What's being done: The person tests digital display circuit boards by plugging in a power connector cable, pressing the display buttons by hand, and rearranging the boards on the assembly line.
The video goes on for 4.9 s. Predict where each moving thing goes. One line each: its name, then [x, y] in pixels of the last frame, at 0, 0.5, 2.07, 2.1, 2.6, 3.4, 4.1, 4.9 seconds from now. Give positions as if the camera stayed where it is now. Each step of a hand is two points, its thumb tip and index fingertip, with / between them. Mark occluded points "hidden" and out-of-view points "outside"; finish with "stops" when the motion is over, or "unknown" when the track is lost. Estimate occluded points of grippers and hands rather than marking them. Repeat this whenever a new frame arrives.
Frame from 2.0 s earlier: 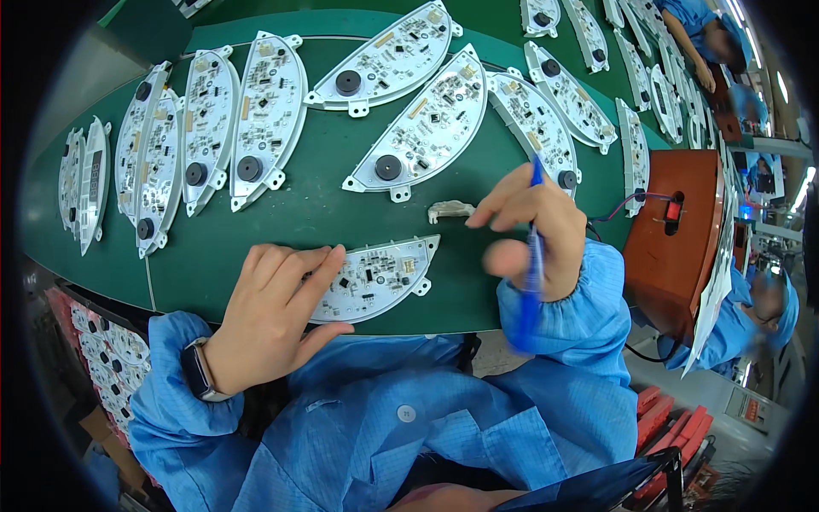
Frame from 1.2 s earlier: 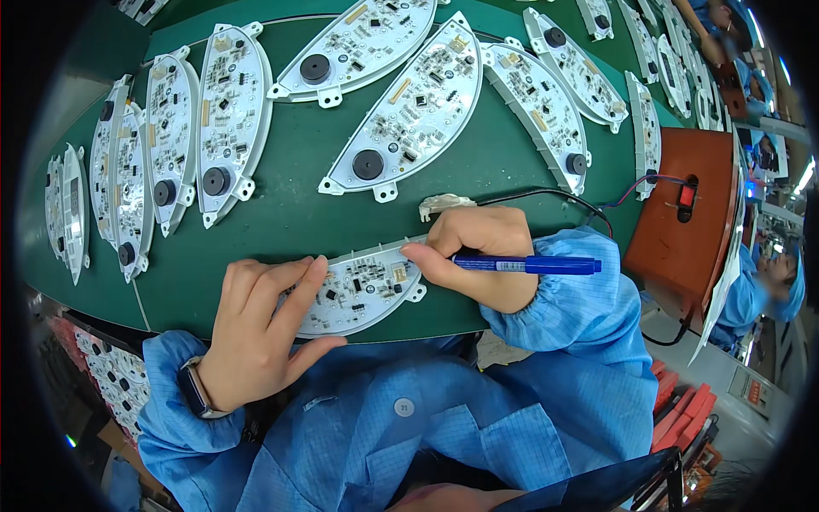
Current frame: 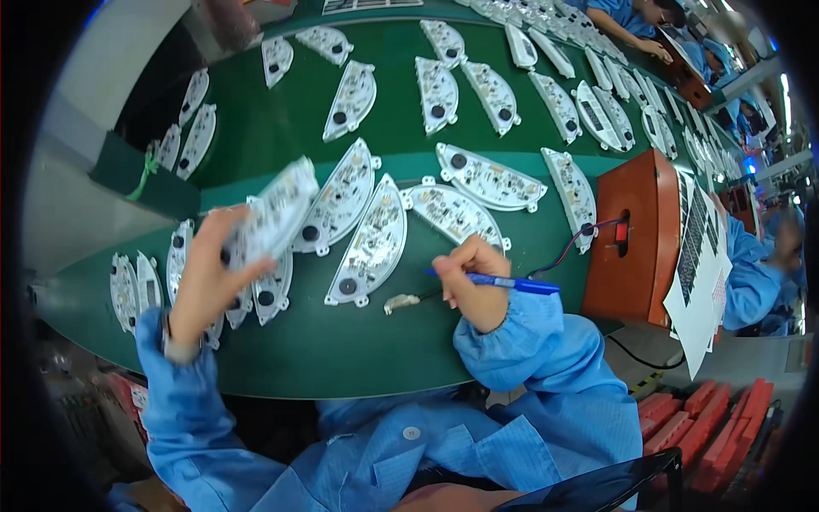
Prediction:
blue marker pen: [496, 280] [458, 286] [417, 323] [416, 324] [422, 330] [430, 332] [423, 341] [422, 343]
white semicircular display board: [273, 220] [288, 99] [259, 150] [259, 150] [259, 150] hidden hidden hidden
white semicircular display board: [338, 198] [338, 198] [361, 345] [361, 346] [363, 346] [348, 336] [352, 346] [353, 348]
power connector cable with clip plug: [402, 302] [402, 302] [399, 330] [398, 330] [400, 328] [396, 315] hidden hidden
left hand: [267, 268]/[244, 213] [311, 143]/[295, 119] [335, 349]/[343, 326] [335, 349]/[344, 326] [336, 350]/[345, 327] [323, 353]/[324, 321] [299, 334]/[326, 331] [300, 340]/[327, 334]
right hand: [432, 260]/[451, 272] [401, 278]/[401, 269] [396, 338]/[392, 325] [396, 338]/[392, 325] [400, 334]/[403, 326] [398, 355]/[391, 303] [397, 363]/[378, 313] [400, 363]/[381, 310]

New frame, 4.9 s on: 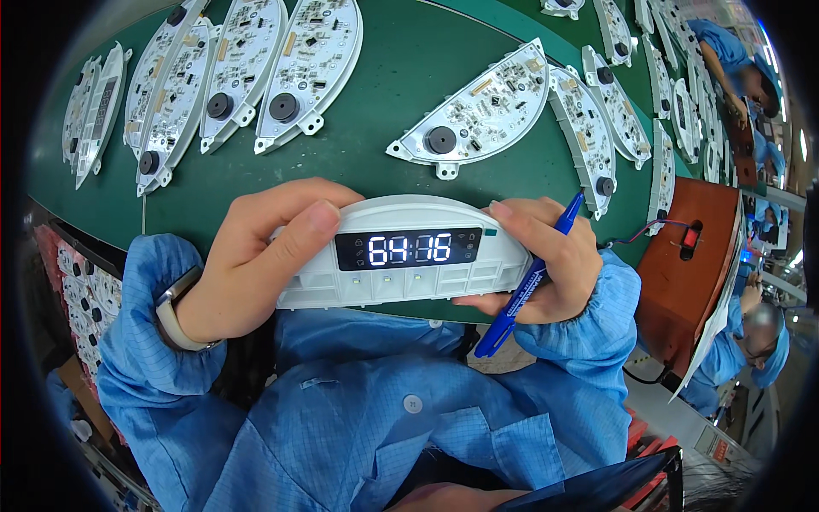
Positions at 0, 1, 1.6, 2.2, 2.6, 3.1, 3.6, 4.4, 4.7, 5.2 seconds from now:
blue marker pen: [530, 276] [529, 273] [527, 269] [525, 268] [525, 266] [524, 265] [523, 265] [514, 255] [509, 248] [505, 247]
white semicircular display board: [403, 253] [403, 249] [401, 244] [399, 241] [398, 241] [398, 240] [398, 239] [395, 223] [394, 216] [393, 213]
left hand: [326, 216]/[366, 216] [332, 206]/[371, 213] [332, 194]/[375, 204] [331, 193]/[375, 202] [330, 191]/[374, 201] [333, 191]/[372, 200] [334, 190]/[373, 199] [335, 175]/[371, 181] [337, 165]/[374, 176] [334, 161]/[372, 173]
right hand: [462, 294]/[491, 205] [458, 292]/[490, 205] [457, 286]/[487, 203] [458, 282]/[487, 201] [456, 284]/[485, 200] [457, 283]/[484, 202] [455, 284]/[483, 198] [448, 267]/[477, 187] [448, 259]/[476, 184] [445, 256]/[473, 182]

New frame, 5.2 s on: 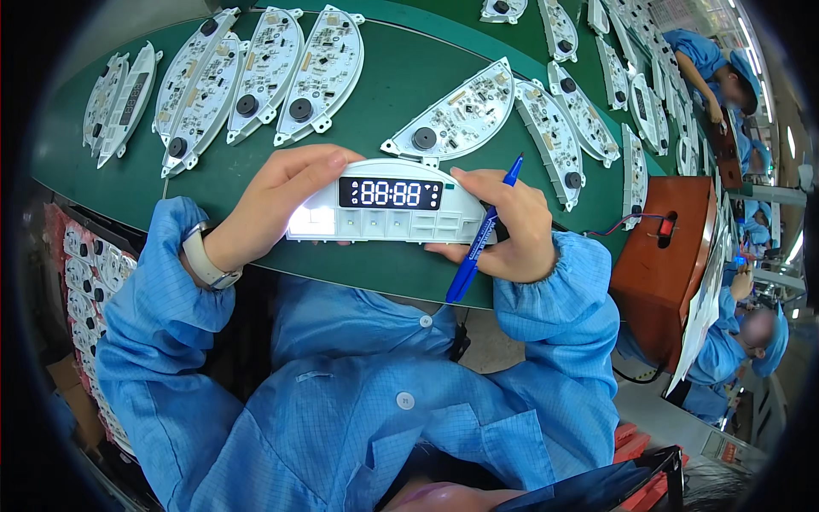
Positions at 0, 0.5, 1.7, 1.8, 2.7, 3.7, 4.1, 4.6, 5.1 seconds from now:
blue marker pen: [485, 230] [487, 230] [502, 238] [503, 238] [507, 235] [515, 234] [483, 230] [502, 231] [569, 205]
white semicircular display board: [388, 204] [393, 202] [385, 191] [384, 192] [381, 194] [398, 195] [389, 213] [397, 214] [400, 218]
power connector cable with clip plug: hidden hidden hidden hidden hidden [482, 206] [451, 217] [450, 216] [467, 180]
left hand: [340, 158]/[369, 173] [331, 159]/[359, 167] [333, 163]/[362, 178] [335, 167]/[363, 179] [335, 170]/[364, 187] [343, 202]/[369, 171] [341, 263]/[381, 186] [360, 267]/[380, 182] [352, 269]/[379, 182]
right hand: [434, 245]/[453, 174] [433, 253]/[455, 175] [444, 262]/[465, 183] [444, 265]/[465, 183] [447, 263]/[468, 183] [459, 302]/[468, 181] [448, 236]/[464, 211] [447, 226]/[487, 228] [580, 195]/[503, 176]

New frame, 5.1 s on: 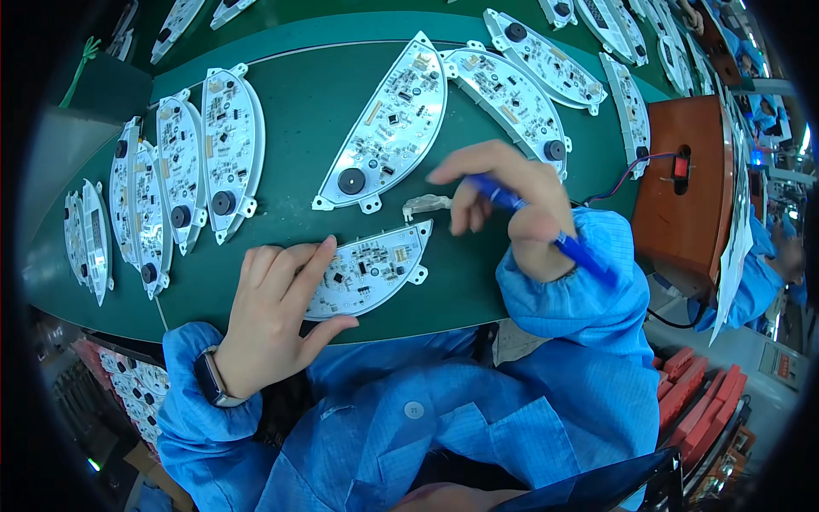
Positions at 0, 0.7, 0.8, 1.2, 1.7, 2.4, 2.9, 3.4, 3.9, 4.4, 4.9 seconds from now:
blue marker pen: [540, 228] [509, 234] [509, 236] [511, 221] [590, 190] [540, 192] [508, 187] [514, 176] [535, 164] stops
white semicircular display board: [361, 274] [359, 277] [359, 277] [359, 277] [266, 186] outside outside outside outside hidden hidden
white semicircular display board: [607, 22] [607, 22] [607, 22] [607, 22] [607, 22] [607, 22] [607, 22] [607, 22] [604, 20] hidden [317, 302]
left hand: [341, 325]/[330, 239] [342, 329]/[325, 241] [341, 329]/[326, 241] [339, 331]/[326, 241] [242, 276]/[227, 161] outside outside outside [575, 7]/outside outside [294, 372]/[305, 372]
right hand: [542, 238]/[456, 194] [397, 236]/[439, 240] [398, 236]/[441, 239] [413, 227]/[445, 240] [519, 140]/[530, 164] [458, 169]/[467, 157] [457, 154]/[471, 141] [469, 136]/[490, 126] [496, 118]/[517, 111] [499, 117]/[514, 117] [507, 111]/[489, 111]

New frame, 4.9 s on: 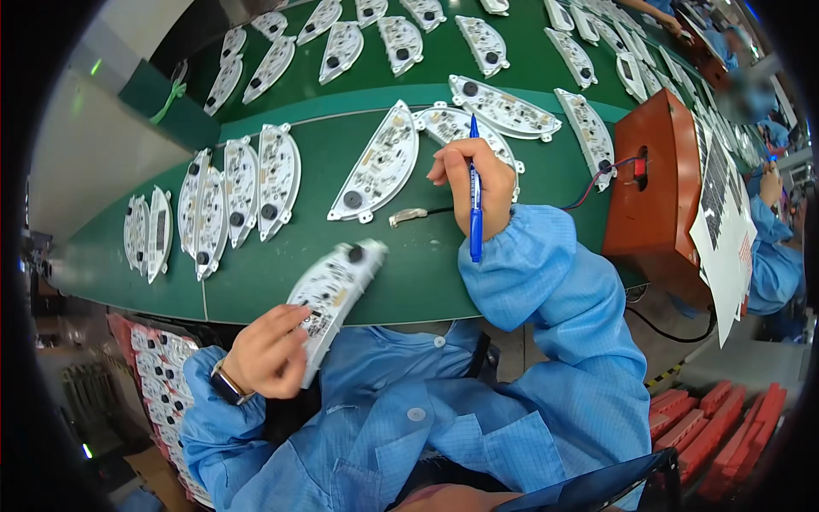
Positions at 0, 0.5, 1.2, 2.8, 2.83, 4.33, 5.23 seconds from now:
blue marker pen: [475, 188] [433, 215] [436, 225] [431, 242] [425, 243] [424, 257] [422, 257]
white semicircular display board: [329, 301] [352, 267] [367, 277] [352, 258] [345, 257] [351, 282] [350, 281]
power connector cable with clip plug: [408, 216] [408, 216] [406, 245] [401, 226] [400, 224] hidden hidden
left hand: [302, 348]/[308, 342] [382, 322]/[397, 287] [328, 314]/[337, 262] [314, 284]/[317, 251] [306, 272]/[313, 249] [281, 261]/[307, 266] [281, 261]/[309, 265]
right hand: [447, 150]/[439, 154] [410, 231]/[411, 205] [418, 250]/[417, 234] [399, 282]/[387, 221] [399, 290]/[383, 217] [406, 285]/[377, 233] [404, 285]/[378, 233]

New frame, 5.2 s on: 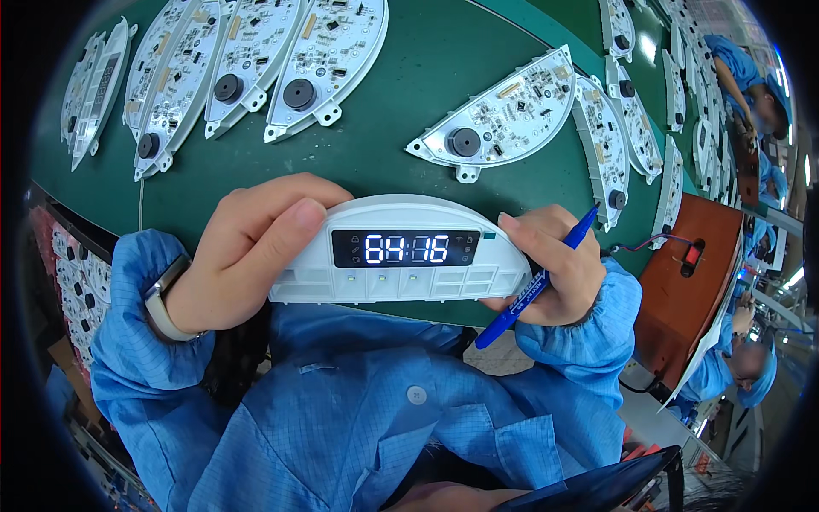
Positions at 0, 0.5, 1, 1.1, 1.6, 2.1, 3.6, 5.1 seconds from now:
blue marker pen: [539, 278] [530, 262] [515, 250] [513, 251] [507, 257] [503, 256] [494, 254] [491, 252]
white semicircular display board: [401, 252] [400, 242] [408, 233] [408, 232] [400, 243] [398, 241] [390, 246] [382, 241]
left hand: [315, 210]/[352, 216] [326, 211]/[349, 202] [325, 252]/[342, 223] [319, 251]/[336, 220] [315, 254]/[319, 232] [320, 256]/[319, 229] [370, 263]/[347, 241] [313, 247]/[325, 220]
right hand: [480, 286]/[495, 217] [464, 286]/[491, 213] [453, 278]/[483, 215] [451, 275]/[483, 214] [450, 281]/[474, 223] [448, 282]/[472, 223] [452, 276]/[468, 227] [447, 273]/[467, 223]

